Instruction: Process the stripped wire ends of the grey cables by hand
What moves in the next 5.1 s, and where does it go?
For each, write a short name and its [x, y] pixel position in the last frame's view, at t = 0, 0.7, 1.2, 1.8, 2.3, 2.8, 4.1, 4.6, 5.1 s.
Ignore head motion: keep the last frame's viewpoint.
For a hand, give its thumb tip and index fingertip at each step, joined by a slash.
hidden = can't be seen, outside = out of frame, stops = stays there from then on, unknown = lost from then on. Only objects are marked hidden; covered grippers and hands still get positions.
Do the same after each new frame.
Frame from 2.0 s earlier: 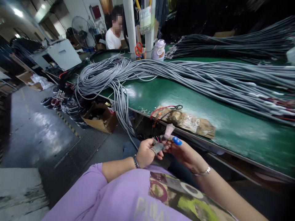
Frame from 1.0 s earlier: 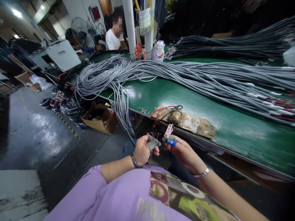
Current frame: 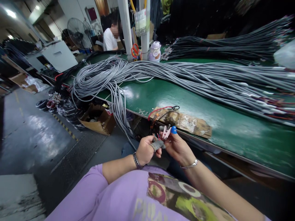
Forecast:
left hand: [164, 140]/[162, 146] [162, 143]/[159, 147] [160, 140]/[158, 144] [159, 146]/[157, 148] [160, 148]/[154, 151] [156, 144]/[155, 147] [165, 142]/[163, 146] [166, 143]/[164, 147] [158, 144]/[156, 147]
right hand: [172, 126]/[163, 130] [169, 129]/[164, 131] [169, 128]/[167, 133] [175, 128]/[166, 136] [172, 124]/[165, 129] [167, 140]/[160, 141] [175, 127]/[164, 131] [175, 126]/[164, 131] [171, 126]/[164, 131]

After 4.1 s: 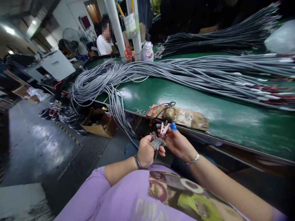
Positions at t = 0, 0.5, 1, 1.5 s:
left hand: [163, 139]/[162, 143] [164, 139]/[163, 143] [158, 141]/[156, 144] [157, 142]/[154, 147]

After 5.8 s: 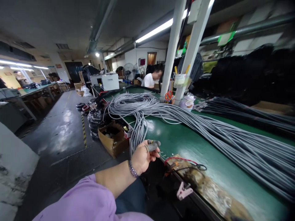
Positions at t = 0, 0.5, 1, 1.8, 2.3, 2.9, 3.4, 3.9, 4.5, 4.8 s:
bunch of grey cables with white sleeves: hidden hidden hidden hidden [267, 163] [235, 29] [146, 160] [161, 171] [182, 209] [149, 201]
left hand: [158, 145]/[157, 144] [195, 145]/[196, 142] [210, 145]/[216, 142] [208, 153]/[208, 144] [202, 131]/[203, 130] [159, 76]/[156, 77] [123, 170]/[123, 167] [160, 201]/[156, 195] [127, 213]/[132, 209] [134, 214]/[150, 202]

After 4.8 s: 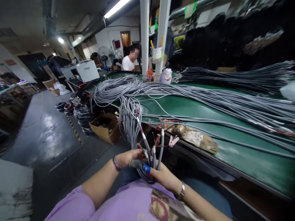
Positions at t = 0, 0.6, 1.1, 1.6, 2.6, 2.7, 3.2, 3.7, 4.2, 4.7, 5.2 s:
bunch of grey cables with white sleeves: [151, 158] [142, 150] [145, 161] [151, 150] [149, 160] [151, 160] [146, 163] [158, 167] [160, 161] [167, 162] [169, 166]
left hand: [142, 170]/[153, 160] [155, 156]/[160, 163] [152, 164]/[154, 175] [159, 152]/[157, 162] [152, 174]/[151, 173] [151, 181]/[151, 177] [134, 155]/[136, 156] [144, 176]/[145, 177] [165, 148]/[173, 142] [171, 169]/[177, 161] [170, 180]/[167, 182]
right hand: [143, 167]/[148, 171] [156, 174]/[157, 177] [162, 156]/[156, 158] [160, 154]/[155, 156] [159, 154]/[159, 158] [154, 156]/[157, 160] [160, 154]/[156, 157] [162, 160]/[160, 167] [159, 167]/[158, 172] [165, 160]/[159, 156] [170, 159]/[161, 153]

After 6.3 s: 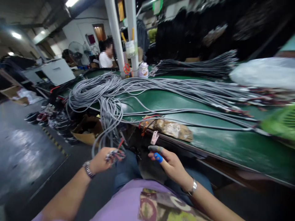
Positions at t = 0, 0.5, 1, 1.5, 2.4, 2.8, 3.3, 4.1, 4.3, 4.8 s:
bunch of grey cables with white sleeves: [113, 155] [114, 158] [110, 162] [94, 154] [125, 165] [134, 162] [139, 155] [132, 152] [130, 150] [130, 149]
single grey cable: [248, 129] [237, 130] [200, 157] [137, 204] [134, 170] [142, 163] [143, 156] hidden hidden hidden
left hand: [118, 159]/[123, 157] [127, 164]/[125, 173] [120, 169]/[117, 179] [102, 155]/[112, 157] [134, 178]/[130, 179] [145, 170]/[142, 175] [150, 162]/[145, 169] [143, 154]/[142, 158] [141, 151]/[139, 157] [140, 150]/[137, 156]
right hand: [155, 155]/[149, 149] [231, 132]/[222, 125] unknown

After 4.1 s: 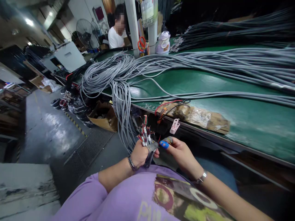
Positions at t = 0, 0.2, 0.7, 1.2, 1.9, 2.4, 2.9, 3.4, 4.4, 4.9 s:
bunch of grey cables with white sleeves: [147, 140] [145, 138] [144, 137] [145, 133] [163, 127] [161, 129] [156, 133] [159, 132] [156, 135] [154, 131]
left hand: [160, 144]/[157, 147] [158, 140]/[155, 146] [156, 139]/[152, 145] [157, 140]/[153, 144] [172, 138]/[171, 139] [170, 140]/[166, 141] [172, 140]/[165, 146] [175, 140]/[167, 145] [170, 142]/[164, 149] [168, 136]/[163, 140]
right hand: [160, 142]/[163, 145] [160, 142]/[164, 146] [163, 145]/[164, 150] [180, 134]/[169, 143] [181, 120]/[168, 127] [182, 120]/[171, 126] [179, 123]/[172, 128] [179, 121]/[172, 129] [181, 120]/[171, 125] [180, 120]/[169, 126]

